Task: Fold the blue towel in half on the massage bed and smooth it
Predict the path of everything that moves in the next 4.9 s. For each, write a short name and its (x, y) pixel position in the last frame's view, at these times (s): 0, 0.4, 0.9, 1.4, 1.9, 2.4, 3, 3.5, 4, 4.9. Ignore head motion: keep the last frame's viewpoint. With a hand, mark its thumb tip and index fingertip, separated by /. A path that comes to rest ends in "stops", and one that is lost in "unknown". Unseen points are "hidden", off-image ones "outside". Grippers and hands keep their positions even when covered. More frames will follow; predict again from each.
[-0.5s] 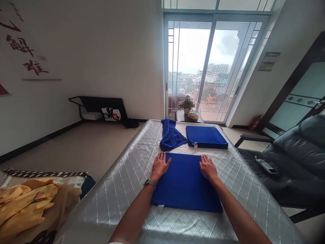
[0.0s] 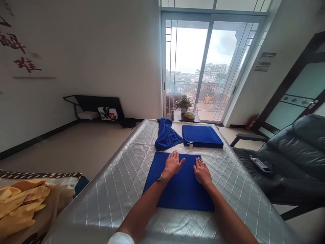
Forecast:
left hand: (184, 159)/(178, 153) (189, 165)/(185, 158) (164, 163)/(158, 156) (174, 157)/(167, 153) (186, 160)/(182, 155) (165, 158)/(159, 152) (199, 168)/(195, 160) (166, 171)/(162, 162) (164, 171)/(157, 163) (158, 193)/(155, 177)
right hand: (194, 166)/(196, 159) (194, 167)/(196, 160) (194, 163)/(196, 157) (194, 160)/(196, 154) (194, 161)/(196, 155) (194, 162)/(196, 156) (196, 170)/(195, 161) (194, 167)/(196, 160) (196, 185)/(198, 175) (196, 190)/(198, 179)

